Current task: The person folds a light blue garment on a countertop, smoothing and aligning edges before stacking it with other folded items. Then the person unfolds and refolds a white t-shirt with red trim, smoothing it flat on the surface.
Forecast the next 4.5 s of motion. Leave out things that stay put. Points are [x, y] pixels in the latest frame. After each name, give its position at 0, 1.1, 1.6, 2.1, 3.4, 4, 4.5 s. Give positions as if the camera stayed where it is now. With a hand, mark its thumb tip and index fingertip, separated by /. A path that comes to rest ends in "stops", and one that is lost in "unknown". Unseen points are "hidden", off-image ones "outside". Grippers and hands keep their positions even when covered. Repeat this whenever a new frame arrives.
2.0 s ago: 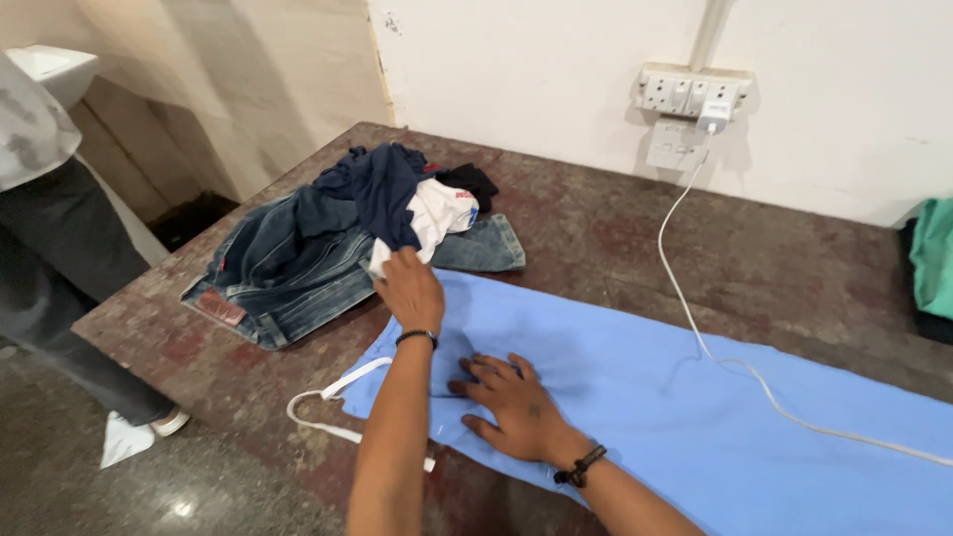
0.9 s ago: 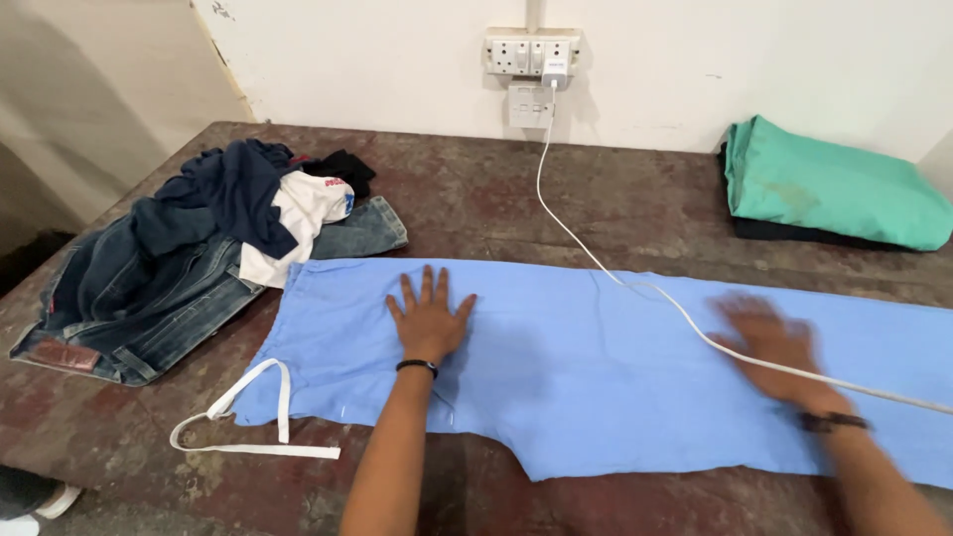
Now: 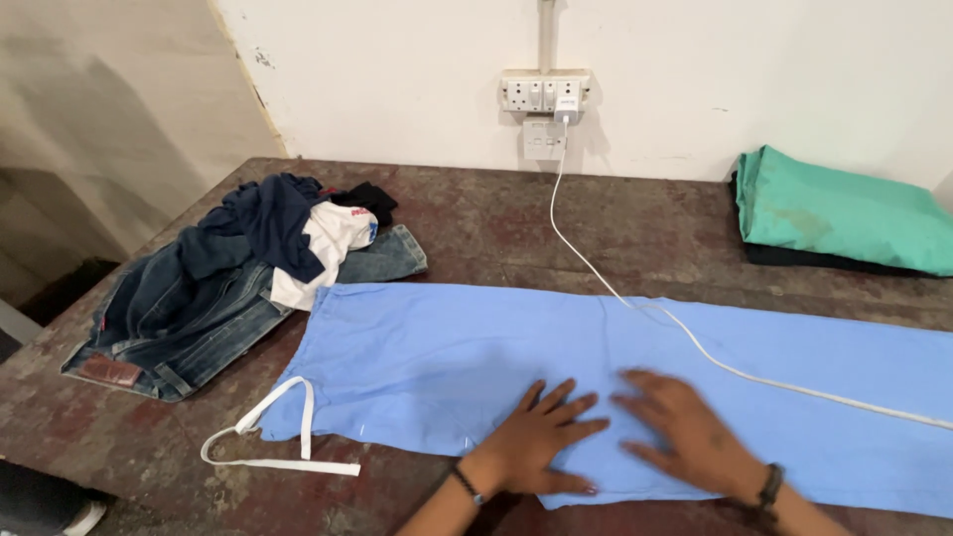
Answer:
light blue drawstring pants: [655, 395] [654, 375] [655, 380] [654, 379] [666, 383] stops
left hand: [588, 487]/[600, 420] [542, 401]/[545, 394] [630, 438]/[626, 398] [670, 481]/[677, 465] [845, 510]/[830, 431] [926, 528]/[907, 507] outside
right hand: [628, 438]/[621, 389] [605, 445]/[600, 404] [645, 453]/[641, 402] [760, 495]/[767, 472] [902, 436]/[933, 393] outside outside

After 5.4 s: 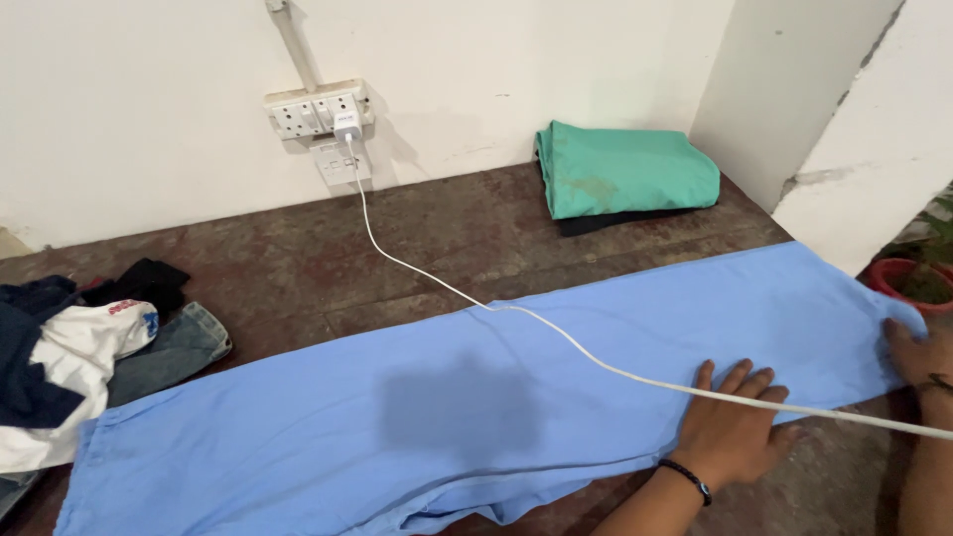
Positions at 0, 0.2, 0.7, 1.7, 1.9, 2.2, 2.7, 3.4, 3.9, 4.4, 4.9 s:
light blue drawstring pants: [506, 395] [494, 404] [480, 409] [478, 411] [477, 412] [471, 423] [426, 432] [423, 441] [412, 431] stops
left hand: [791, 435]/[781, 394] [734, 364]/[725, 334] [627, 344]/[672, 341] [605, 349]/[651, 348] [604, 342]/[647, 337] [585, 330]/[626, 320] [539, 345]/[523, 331] [512, 396]/[513, 356] [539, 385]/[515, 346] [435, 341]/[430, 344] [474, 364]/[468, 321]
right hand: [886, 303]/[911, 315] [831, 290]/[832, 283] [670, 354]/[659, 340] [631, 422]/[613, 361] [654, 400]/[633, 362] [659, 362]/[637, 339] [570, 369]/[553, 351] [565, 399]/[553, 348] [577, 387]/[571, 337] [523, 397]/[521, 345] [494, 388]/[491, 341]

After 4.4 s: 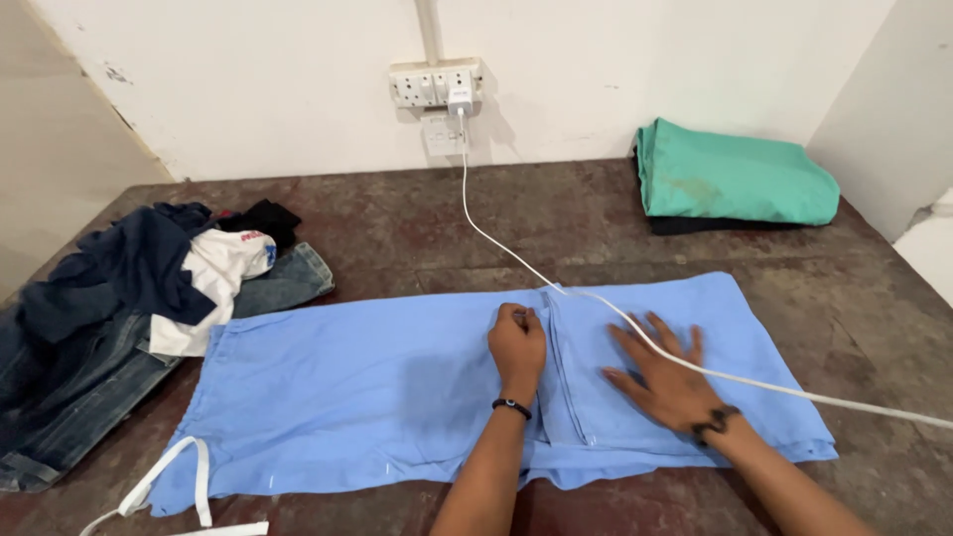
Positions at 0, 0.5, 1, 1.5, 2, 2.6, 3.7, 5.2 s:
light blue drawstring pants: [499, 384] [506, 382] [502, 389] [505, 389] [505, 389] [508, 393] [579, 386] [582, 391]
left hand: [532, 307]/[527, 309] [569, 334]/[570, 293] [551, 330]/[531, 301] [611, 347]/[599, 317] [626, 372]/[600, 327] [643, 382]/[618, 336] [463, 369]/[436, 331] [369, 353]/[363, 339]
right hand: [611, 374]/[615, 326] [583, 361]/[586, 317] [578, 364]/[577, 320] [599, 380]/[587, 336] [694, 327]/[722, 297] [767, 326]/[771, 302] [480, 380]/[476, 333] [420, 381]/[424, 358]

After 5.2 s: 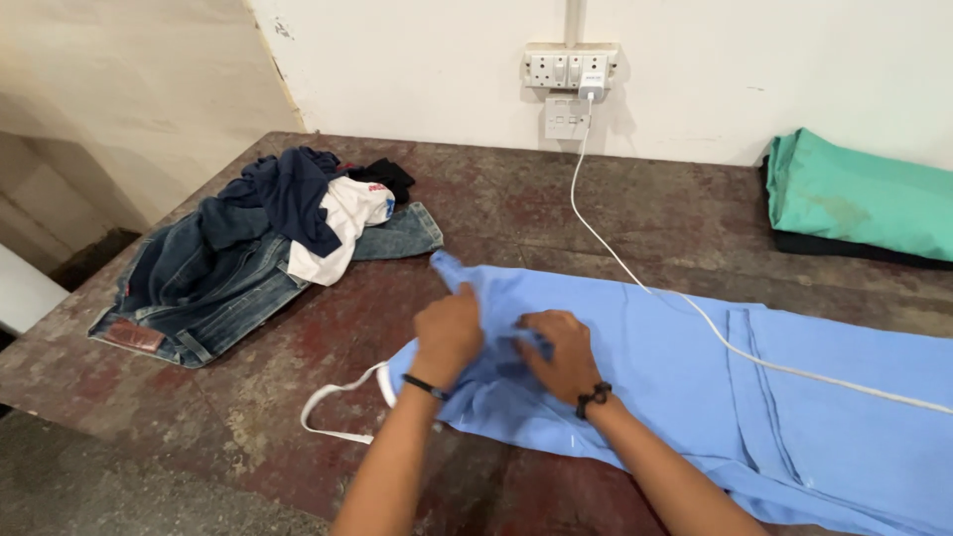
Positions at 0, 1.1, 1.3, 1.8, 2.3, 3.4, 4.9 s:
light blue drawstring pants: [685, 387] [765, 409] [782, 412] [803, 419] [810, 415] [798, 415] [723, 395]
left hand: [470, 312]/[465, 298] [599, 417]/[614, 404] [646, 433]/[655, 416] [669, 495]/[690, 454] [692, 497]/[692, 464] [832, 498]/[837, 444] [755, 343]/[775, 378]
right hand: [518, 346]/[522, 326] [645, 341]/[649, 346] [691, 338]/[688, 327] [727, 466]/[742, 460] [740, 488]/[743, 485] outside [868, 396]/[866, 371]

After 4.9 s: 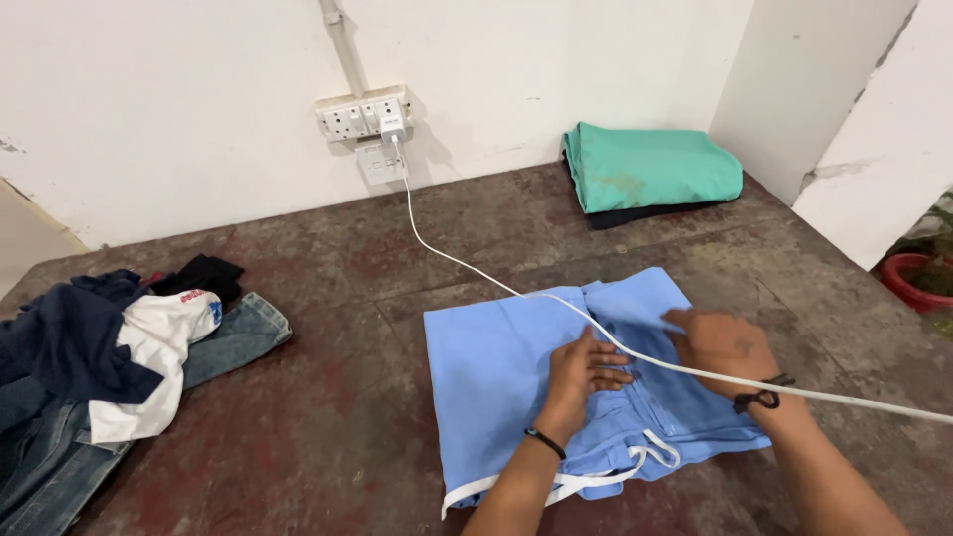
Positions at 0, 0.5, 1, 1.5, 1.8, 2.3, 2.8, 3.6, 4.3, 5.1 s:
light blue drawstring pants: [581, 380] [539, 395] [532, 394] [539, 395] [539, 395] [539, 395] [539, 395] [589, 334] [584, 345] [688, 234]
left hand: [587, 325]/[614, 348] [517, 350]/[509, 332] [438, 359]/[432, 345] [527, 437]/[497, 370] [491, 448]/[449, 388] [513, 363]/[502, 328] [513, 362]/[495, 332] [455, 315]/[438, 298] [577, 390]/[575, 391] [615, 264]/[610, 243]
right hand: [676, 338]/[669, 317] [544, 435]/[518, 394] [500, 487]/[475, 451] [511, 437]/[502, 381] [584, 391]/[588, 329] [520, 373]/[513, 326] [572, 347]/[587, 301] [666, 313]/[686, 309] [639, 315]/[655, 303] [737, 204]/[725, 206]

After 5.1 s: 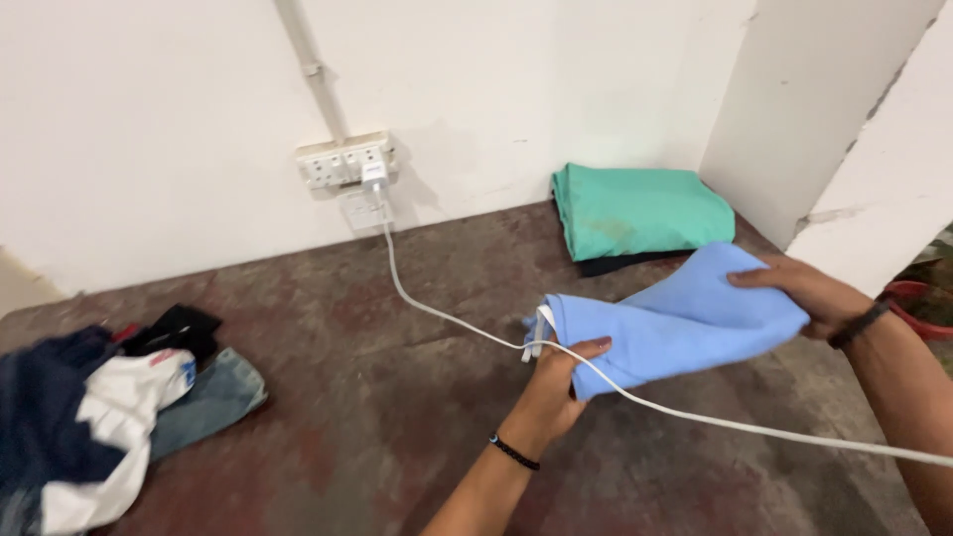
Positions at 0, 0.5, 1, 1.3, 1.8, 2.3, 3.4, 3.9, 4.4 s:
light blue drawstring pants: [677, 325] [668, 174] [666, 181] [679, 151] [652, 186] [649, 163] stops
white t-shirt with red trim: [119, 409] [119, 409] [119, 409] [119, 409] [119, 409] [119, 409] [119, 409] [193, 395] [291, 401]
left hand: [601, 348]/[596, 321] [609, 208]/[583, 191] [609, 190]/[596, 178] [608, 124]/[588, 124] [601, 231]/[562, 212] [569, 327]/[570, 301] [131, 515]/[76, 505] [210, 485]/[203, 480] [405, 467]/[404, 451]
right hand: [731, 278]/[717, 275] [728, 165]/[751, 164] [739, 171]/[742, 170] [772, 66]/[764, 71] [718, 203]/[741, 188] [592, 286]/[602, 260] [224, 482]/[210, 429] [222, 494]/[181, 461] [418, 467]/[399, 438]

